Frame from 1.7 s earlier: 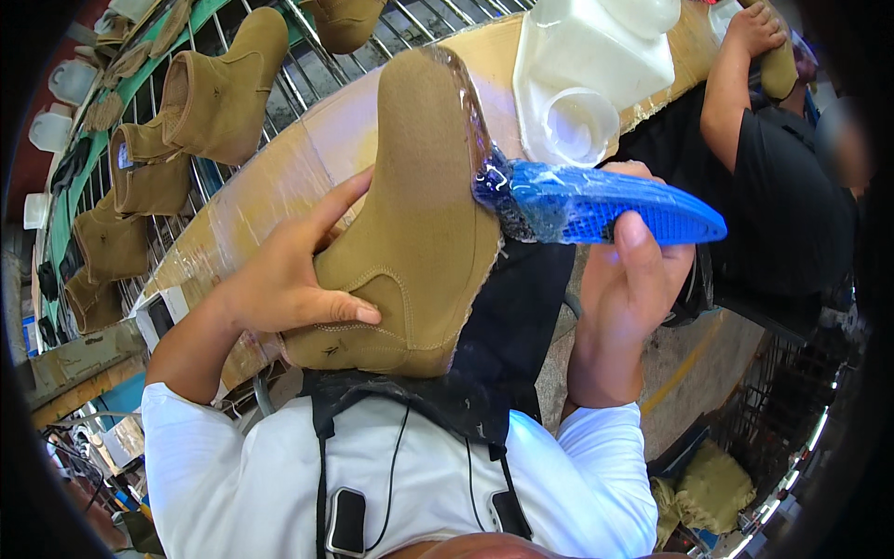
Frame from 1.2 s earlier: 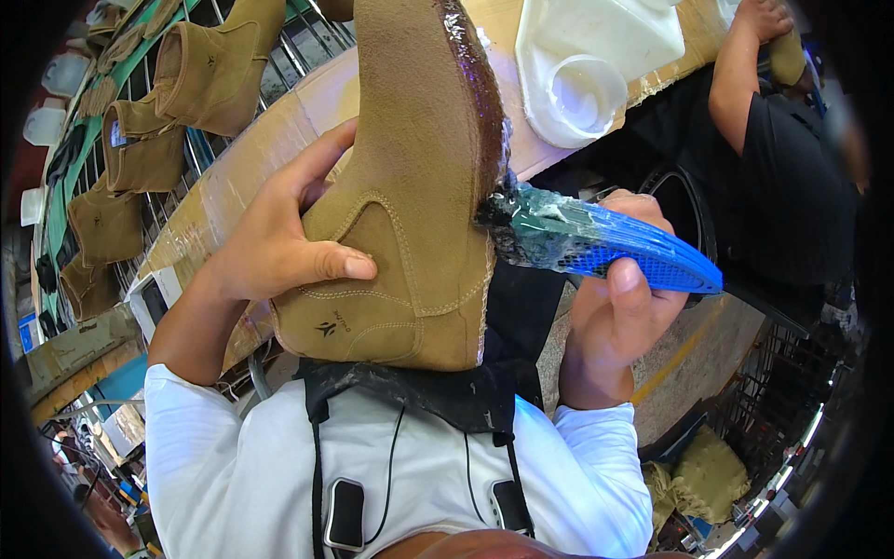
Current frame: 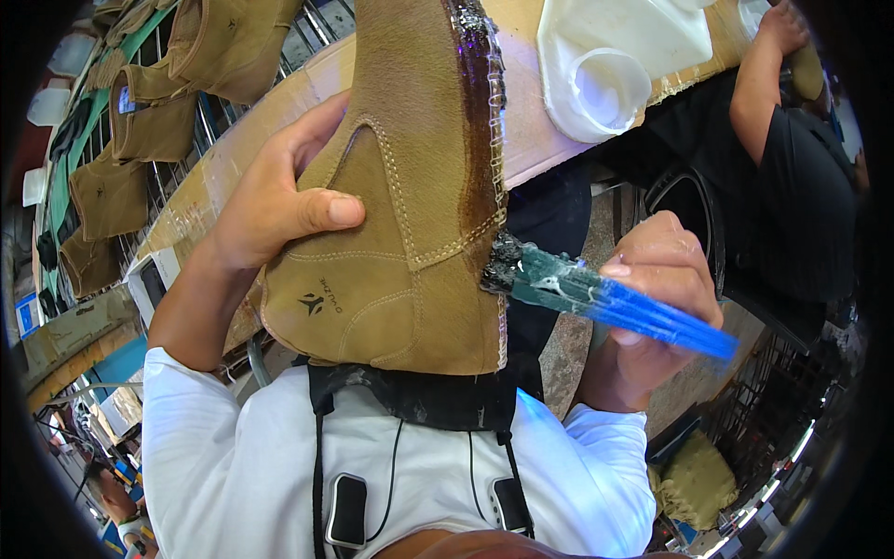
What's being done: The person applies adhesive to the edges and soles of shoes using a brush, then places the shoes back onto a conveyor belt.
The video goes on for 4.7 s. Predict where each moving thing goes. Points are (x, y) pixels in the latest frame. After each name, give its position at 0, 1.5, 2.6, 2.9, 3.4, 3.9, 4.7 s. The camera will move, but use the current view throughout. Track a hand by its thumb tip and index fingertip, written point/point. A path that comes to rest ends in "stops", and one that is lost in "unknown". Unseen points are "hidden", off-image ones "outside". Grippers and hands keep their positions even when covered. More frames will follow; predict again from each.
blue glue brush: (608, 300) (563, 219) (609, 355) (548, 342) (395, 246) (608, 171) (672, 214)
tan suede boot: (402, 217) (367, 221) (318, 218) (317, 203) (309, 225) (250, 208) outside
left hand: (370, 212)/(389, 101) (318, 160)/(352, 124) (280, 175)/(348, 158) (280, 206)/(344, 186) (293, 174)/(360, 159) (260, 94)/(336, 82) outside
right hand: (592, 331)/(615, 271) (576, 238)/(573, 197) (612, 394)/(672, 344) (602, 412)/(609, 290) (536, 213)/(473, 229) (612, 178)/(629, 153) (680, 226)/(678, 212)

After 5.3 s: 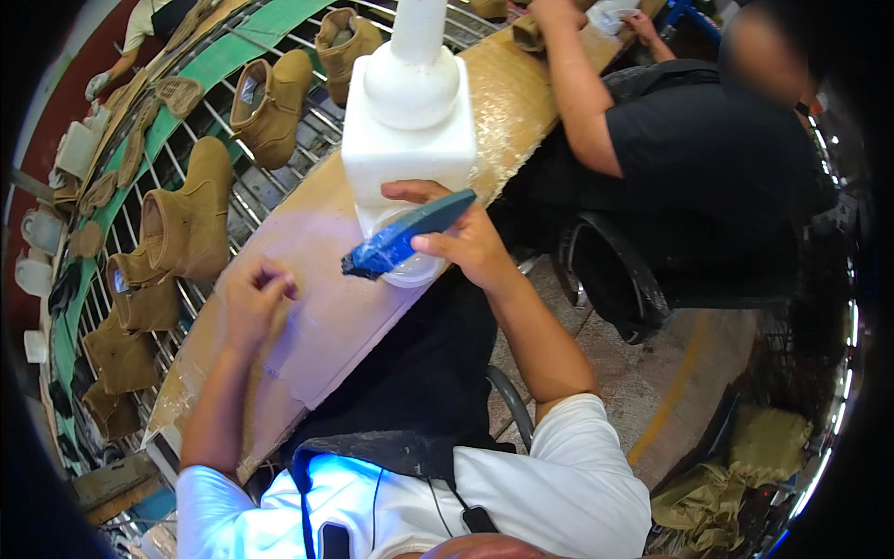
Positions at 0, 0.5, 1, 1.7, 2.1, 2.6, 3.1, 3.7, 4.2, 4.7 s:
blue glue brush: (408, 233) (480, 195) (486, 216) (565, 239) (537, 241) (413, 217) (417, 227) (469, 211) (342, 303) (349, 339)
tan suede boot: (189, 217) (189, 217) (189, 217) (154, 232) (208, 396) (227, 430) (221, 434) (286, 400) (294, 410) (291, 412)
left hand: (284, 270)/(279, 278) (230, 294)/(237, 304) (170, 393)/(175, 394) (138, 206)/(139, 213) (220, 484)/(201, 478) (229, 384)/(211, 316) (192, 432)/(207, 400) (269, 377)/(239, 343) (294, 400)/(278, 387) (290, 402)/(284, 395)
right hand: (420, 248)/(400, 194) (499, 198)/(480, 169) (510, 229)/(485, 195) (586, 253)/(553, 240) (538, 252)/(543, 232) (412, 226)/(418, 214) (421, 238)/(419, 223) (460, 214)/(465, 214) (344, 290)/(345, 289) (347, 341)/(349, 330)

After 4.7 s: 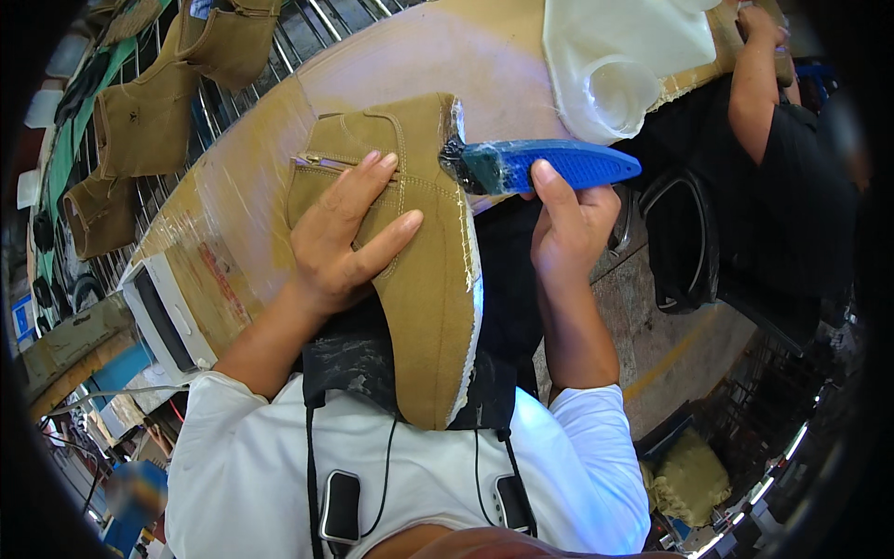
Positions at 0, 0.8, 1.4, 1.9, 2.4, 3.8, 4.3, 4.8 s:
blue glue brush: (542, 165) (563, 212) (595, 243) (623, 293) (580, 325) (759, 190) (634, 128) (617, 71)
tan suede boot: (405, 238) (408, 241) (414, 243) (425, 244) (449, 231) (492, 54) (372, 168) (430, 208)
left hand: (400, 224)/(415, 210) (408, 217)/(417, 201) (409, 213)/(432, 179) (411, 213)/(451, 163) (418, 207)/(463, 113) (426, 116)/(449, 8) (355, 204)/(353, 92) (403, 290)/(407, 146)
right hand: (543, 166)/(542, 155) (560, 224)/(563, 199) (593, 269)/(595, 229) (619, 325)/(622, 263) (592, 345)/(626, 315) (776, 224)/(771, 184) (636, 133)/(640, 118) (650, 74)/(626, 70)

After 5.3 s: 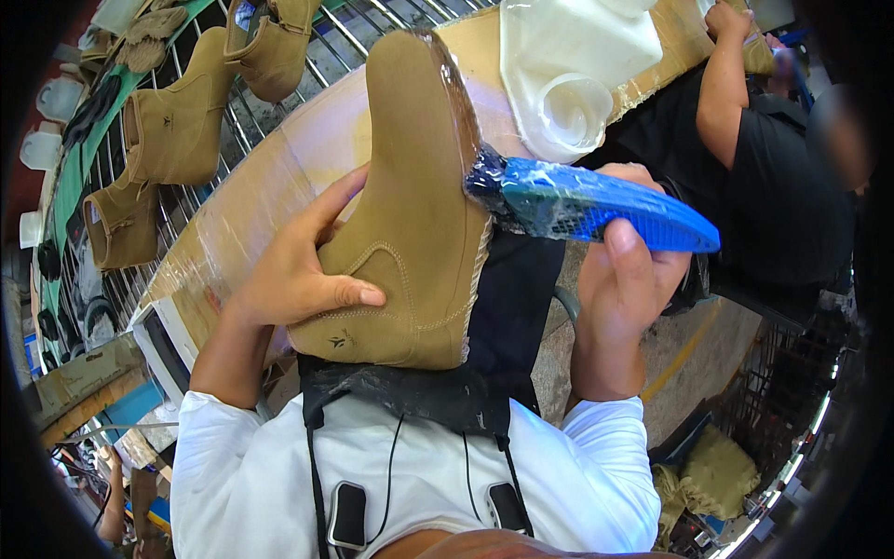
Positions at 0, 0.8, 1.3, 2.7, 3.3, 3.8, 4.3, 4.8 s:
blue glue brush: (590, 204) (566, 327) (569, 295) (575, 181) (551, 331) (543, 390) (528, 410) (559, 214)
tan suede boot: (405, 224) (385, 255) (386, 251) (347, 253) (340, 280) (332, 284) (307, 282) (314, 266)
left hand: (392, 304)/(383, 170) (352, 260)/(377, 153) (365, 267)/(374, 160) (299, 213)/(338, 176) (289, 207)/(332, 179) (249, 193)/(308, 176) (257, 211)/(309, 193) (291, 250)/(328, 231)
right hand: (614, 237)/(602, 186) (550, 349)/(569, 300) (547, 312)/(568, 259) (587, 175)/(582, 167) (548, 361)/(557, 308) (546, 399)/(579, 372) (542, 433)/(572, 386) (572, 231)/(565, 179)

